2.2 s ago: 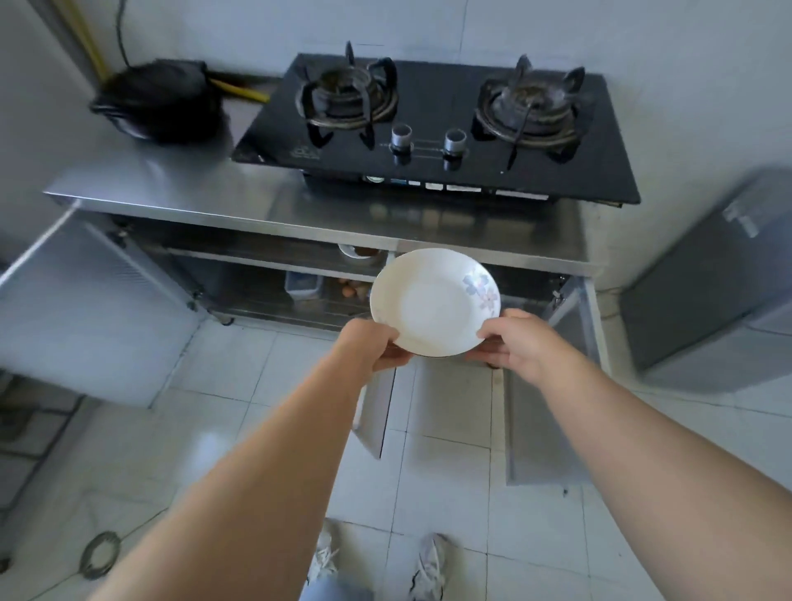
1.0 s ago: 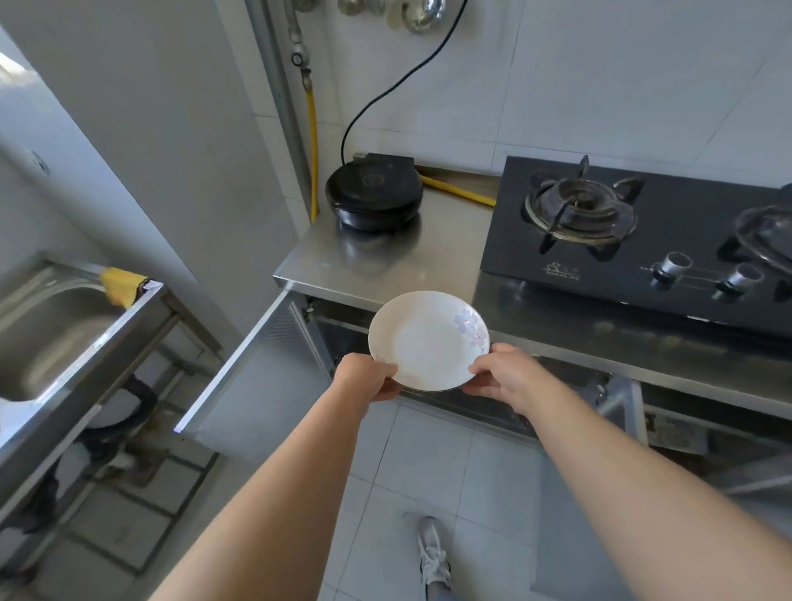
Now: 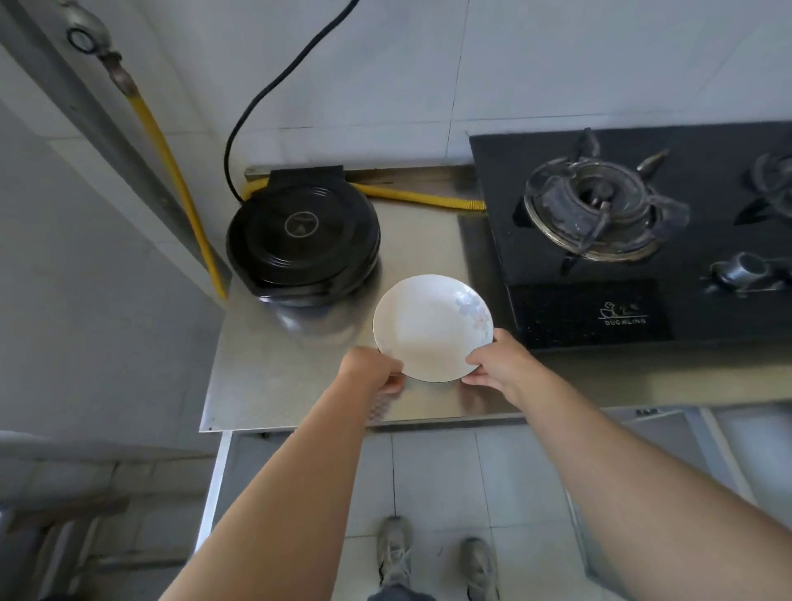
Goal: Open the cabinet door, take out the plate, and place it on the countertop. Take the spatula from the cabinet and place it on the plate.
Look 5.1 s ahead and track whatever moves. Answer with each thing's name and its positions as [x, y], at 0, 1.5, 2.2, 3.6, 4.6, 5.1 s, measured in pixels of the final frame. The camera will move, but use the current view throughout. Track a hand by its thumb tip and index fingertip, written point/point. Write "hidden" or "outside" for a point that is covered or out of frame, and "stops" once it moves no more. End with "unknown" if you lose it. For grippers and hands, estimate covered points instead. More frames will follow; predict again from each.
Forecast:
metal spatula: hidden hidden hidden [505, 350] [545, 467] [566, 478]
left hand: [397, 370]/[396, 370] [520, 496]/[513, 475] [495, 428]/[494, 417] [479, 363]/[474, 354] [494, 498]/[497, 486] [509, 531]/[521, 510]
right hand: [469, 362]/[470, 334] [628, 505]/[621, 502] [548, 455]/[543, 454] [529, 367]/[524, 364] [523, 471]/[520, 464] [550, 482]/[555, 482]

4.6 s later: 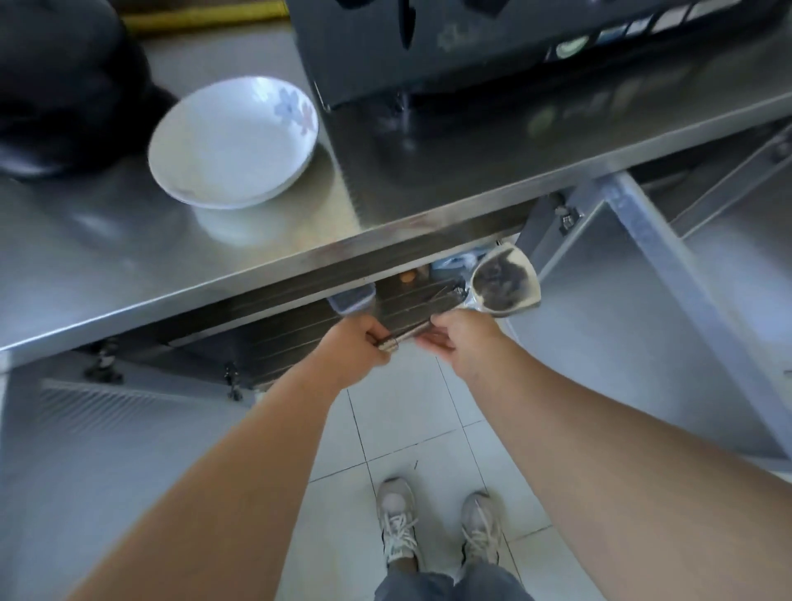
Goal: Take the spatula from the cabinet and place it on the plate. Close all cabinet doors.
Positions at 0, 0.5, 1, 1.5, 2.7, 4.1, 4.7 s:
white plate with floral print: [233, 141] [233, 141] [233, 141] [233, 141] [233, 141] [211, 79] [201, 63]
metal spatula: [452, 312] [422, 269] [218, 175] [167, 113] [183, 65] stops
black round electric griddle: [62, 87] [62, 87] [62, 87] [62, 87] [62, 87] [62, 87] [33, 81]
left hand: [389, 360]/[392, 347] [339, 358]/[347, 322] [181, 329]/[175, 289] [195, 233]/[180, 229] [196, 182]/[192, 188] [153, 128]/[173, 128] outside
right hand: [426, 323]/[425, 320] [407, 289]/[406, 282] [237, 220]/[235, 196] [202, 160]/[187, 134] [261, 133]/[264, 136] [267, 113]/[280, 119] [41, 64]/[97, 82]

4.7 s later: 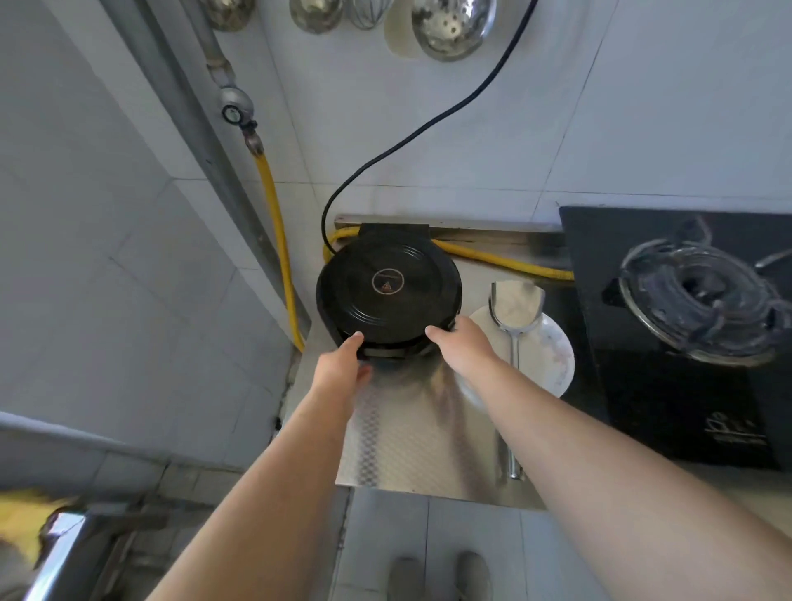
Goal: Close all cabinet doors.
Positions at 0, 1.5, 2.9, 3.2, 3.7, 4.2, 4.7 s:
white plate with floral print: [522, 356] [511, 354] [502, 293] stops
metal-framed cabinet door: [278, 500] [278, 500] [278, 500] [278, 500] [278, 500] [278, 500] [294, 555]
left hand: [362, 333]/[362, 349] [480, 373]/[471, 377] [484, 318]/[491, 318] [476, 336]/[480, 329] [394, 397]/[402, 401] [225, 595]/[245, 581] outside
right hand: [427, 323]/[439, 323] [540, 396]/[565, 386] [536, 325]/[538, 312] [531, 323]/[544, 297] [477, 365]/[466, 352] [327, 550]/[328, 524] outside

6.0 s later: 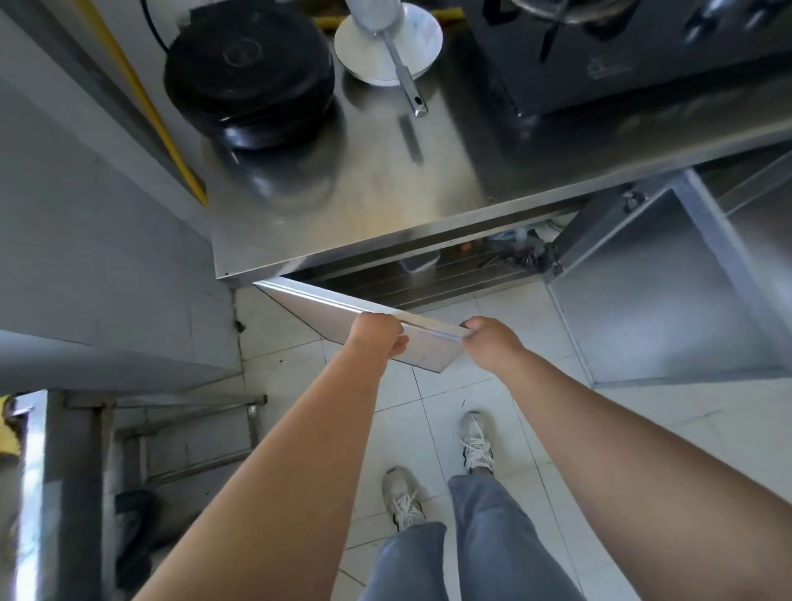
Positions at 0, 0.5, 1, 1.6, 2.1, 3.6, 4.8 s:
metal-framed cabinet door: [369, 325] [370, 303] [355, 299] [328, 296] stops
metal-framed cabinet door: [668, 291] [668, 291] [668, 291] [668, 291] [650, 293] [553, 265] [529, 242]
right hand: [471, 338]/[458, 334] [466, 260]/[468, 267] [474, 254]/[459, 235] [609, 294]/[602, 272] outside [601, 268]/[588, 267] [552, 230]/[540, 209]

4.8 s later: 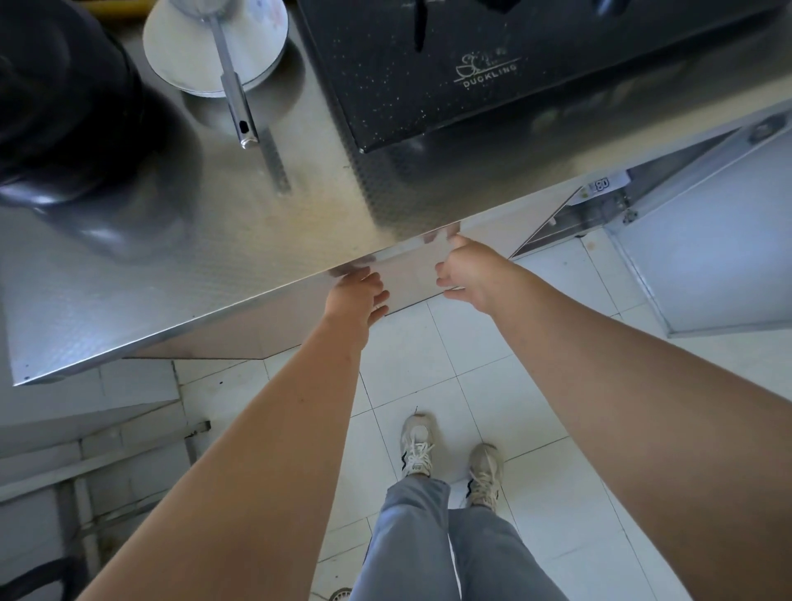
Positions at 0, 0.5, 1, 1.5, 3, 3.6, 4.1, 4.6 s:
metal-framed cabinet door: [718, 235] [718, 235] [718, 235] [718, 235] [671, 222] [643, 209] [610, 203] [610, 199]
left hand: [380, 287]/[375, 271] [388, 279]/[387, 268] [558, 246]/[553, 247] outside outside [691, 236]/[689, 265] [646, 199]/[632, 211] [632, 188]/[614, 178]
right hand: [446, 270]/[437, 238] [464, 274]/[459, 248] [638, 278]/[641, 259] outside outside [747, 216]/[732, 211] [697, 181]/[674, 168] [658, 176]/[646, 160]

